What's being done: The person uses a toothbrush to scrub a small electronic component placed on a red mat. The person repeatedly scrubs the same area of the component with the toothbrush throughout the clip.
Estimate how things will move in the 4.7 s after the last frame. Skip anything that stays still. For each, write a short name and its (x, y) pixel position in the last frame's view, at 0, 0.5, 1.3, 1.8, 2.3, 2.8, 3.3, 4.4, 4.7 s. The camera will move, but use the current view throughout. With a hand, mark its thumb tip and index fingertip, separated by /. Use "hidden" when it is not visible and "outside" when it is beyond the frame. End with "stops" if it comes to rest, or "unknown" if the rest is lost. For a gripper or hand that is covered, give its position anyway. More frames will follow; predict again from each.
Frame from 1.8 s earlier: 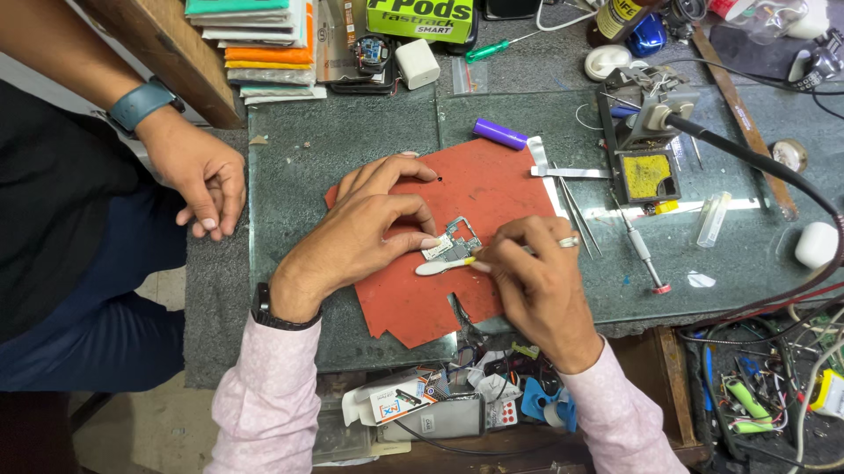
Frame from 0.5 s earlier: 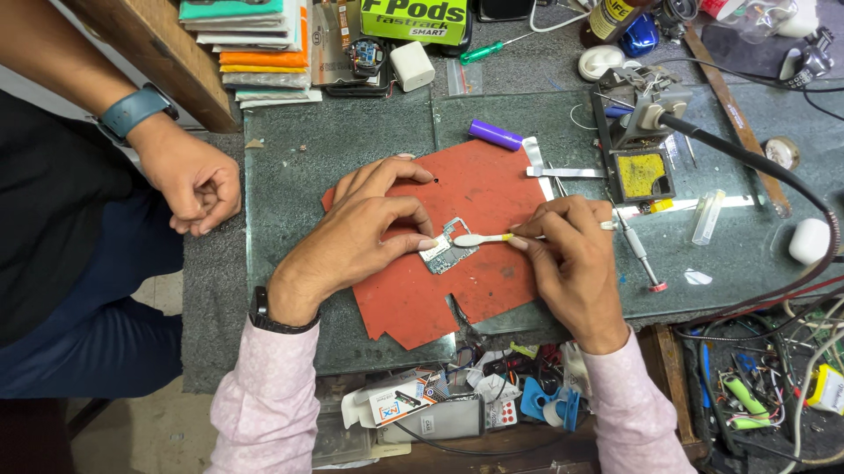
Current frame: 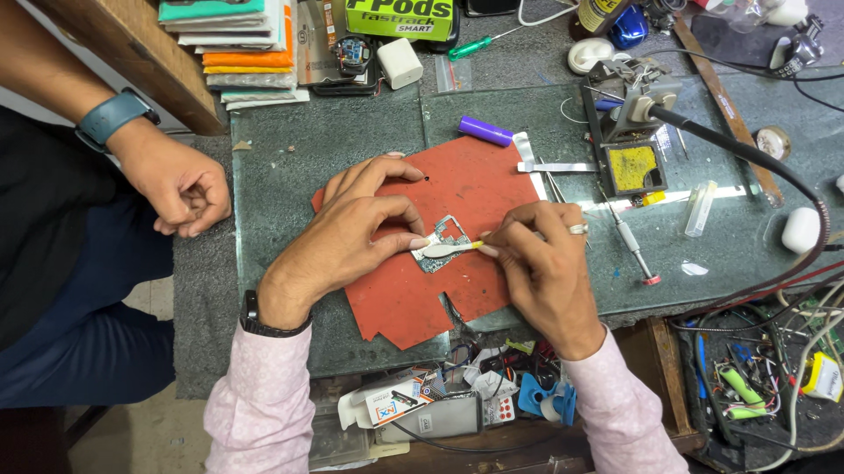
white and yellow toothbrush: (480, 245) (509, 237) (497, 243) (474, 257) (469, 256) (472, 254) (475, 251) stops
right hand: (501, 244)/(499, 240) (515, 237)/(511, 236) (501, 241)/(501, 236) (487, 257)/(485, 254) (482, 257)/(484, 256) (492, 254)/(489, 252) (487, 250)/(485, 246) (499, 249)/(493, 243) (497, 245)/(496, 242)

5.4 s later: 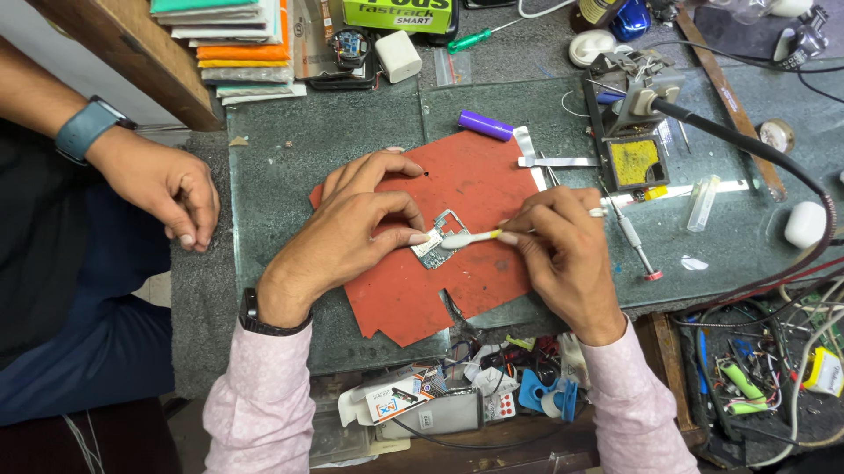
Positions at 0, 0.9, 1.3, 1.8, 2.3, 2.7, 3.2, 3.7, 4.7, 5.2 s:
white and yellow toothbrush: (500, 233) (494, 227) (491, 227) (487, 223) (492, 227) (481, 225) (484, 230) (496, 222) (490, 251) (504, 230)
left hand: (420, 246)/(413, 230) (422, 247)/(415, 232) (424, 247)/(414, 234) (423, 243)/(414, 232) (424, 245)/(416, 231) (426, 246)/(416, 232) (426, 250)/(410, 228) (426, 246)/(409, 228) (424, 251)/(412, 230) (422, 246)/(435, 213)
right hand: (499, 233)/(501, 230) (506, 228)/(509, 222) (502, 232)/(502, 224) (496, 229)/(501, 225) (498, 225)/(500, 224) (487, 229)/(490, 222) (489, 232)/(495, 229) (504, 223)/(509, 222) (504, 250)/(506, 247) (515, 230)/(517, 229)

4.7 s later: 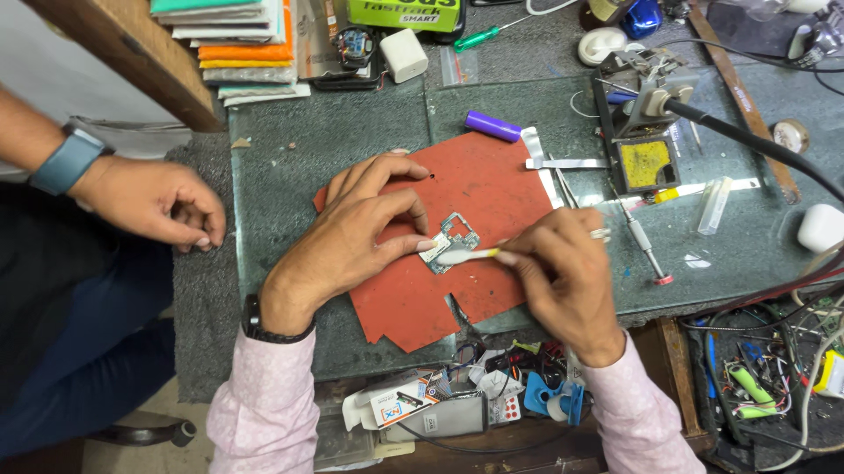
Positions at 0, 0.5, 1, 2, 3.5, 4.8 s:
white and yellow toothbrush: (496, 253) (510, 231) (501, 243) (513, 229) (508, 233) (513, 237)
left hand: (428, 253)/(417, 232) (426, 247)/(440, 215) (436, 245)/(452, 216) (436, 246)/(455, 219) (436, 247)/(449, 217) (430, 248)/(444, 220)
right hand: (509, 251)/(512, 248) (521, 231)/(523, 230) (511, 246)/(514, 243) (521, 236)/(522, 226) (512, 238)/(520, 234) (507, 240)/(518, 234)

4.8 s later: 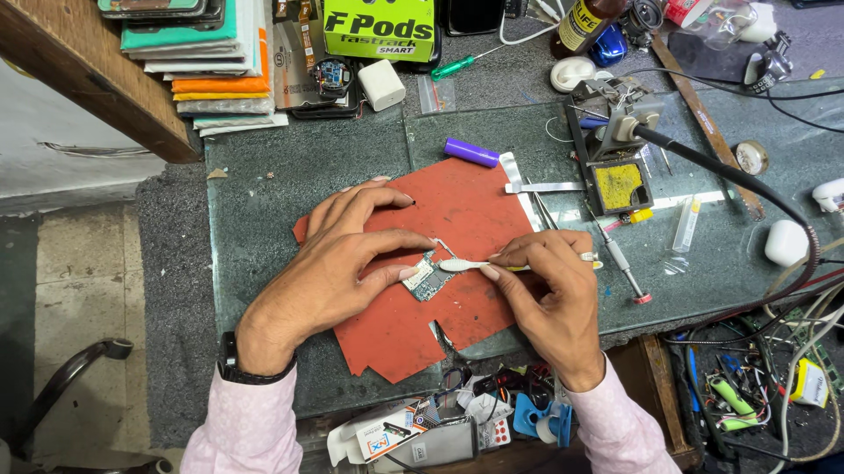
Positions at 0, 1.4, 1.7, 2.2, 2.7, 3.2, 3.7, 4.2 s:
white and yellow toothbrush: (494, 266) (468, 284) (480, 272) (459, 292) (460, 292) (508, 271) (542, 289) (528, 326)
right hand: (488, 269)/(499, 263) (466, 292)/(473, 286) (478, 275)/(488, 274) (461, 301)/(463, 296) (468, 296)/(468, 291) (511, 272)/(512, 269) (553, 295)/(552, 291) (535, 329)/(536, 325)

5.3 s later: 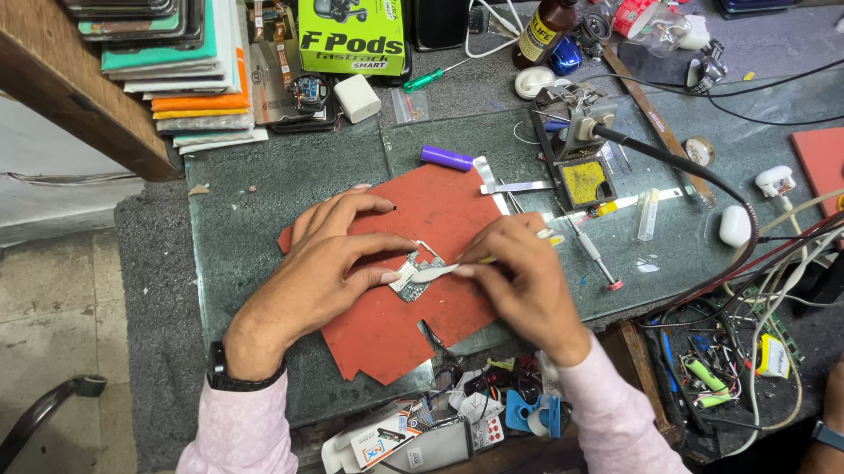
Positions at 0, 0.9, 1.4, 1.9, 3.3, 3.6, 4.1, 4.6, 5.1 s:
white and yellow toothbrush: (466, 266) (471, 262) (457, 278) (463, 270) (451, 278) (451, 281) (464, 268) (446, 281) (454, 277)
right hand: (465, 268)/(466, 263) (474, 265)/(475, 259) (457, 282)/(466, 276) (466, 274)/(471, 270) (455, 279)/(455, 274) (457, 281)/(453, 276) (469, 271)/(458, 267) (465, 279)/(454, 280) (463, 276)/(453, 277)

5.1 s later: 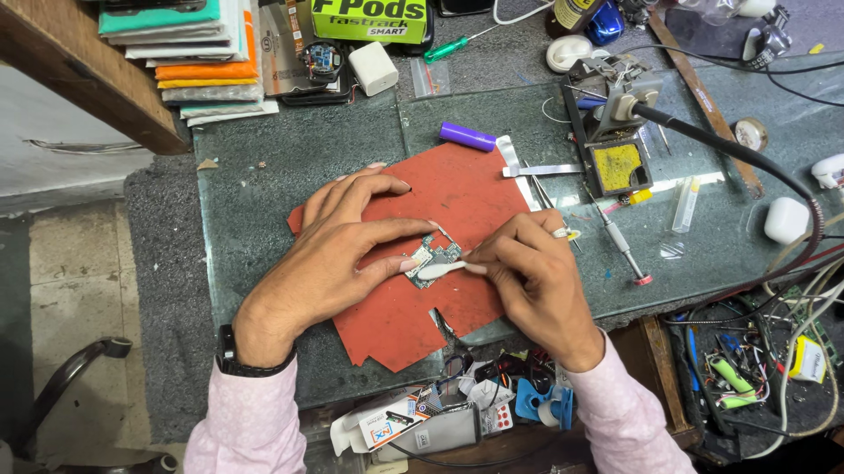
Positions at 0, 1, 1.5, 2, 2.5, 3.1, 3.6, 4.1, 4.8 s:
white and yellow toothbrush: (472, 263) (462, 271) (458, 271) (459, 268) (479, 253) (473, 253) (484, 249) stops
right hand: (481, 263)/(471, 263) (482, 274)/(468, 271) (474, 270)/(467, 266) (477, 270)/(463, 264) (489, 255)/(477, 253) (484, 254)/(480, 251) (491, 250)/(483, 246) (495, 248)/(488, 244) (493, 256)/(490, 249)

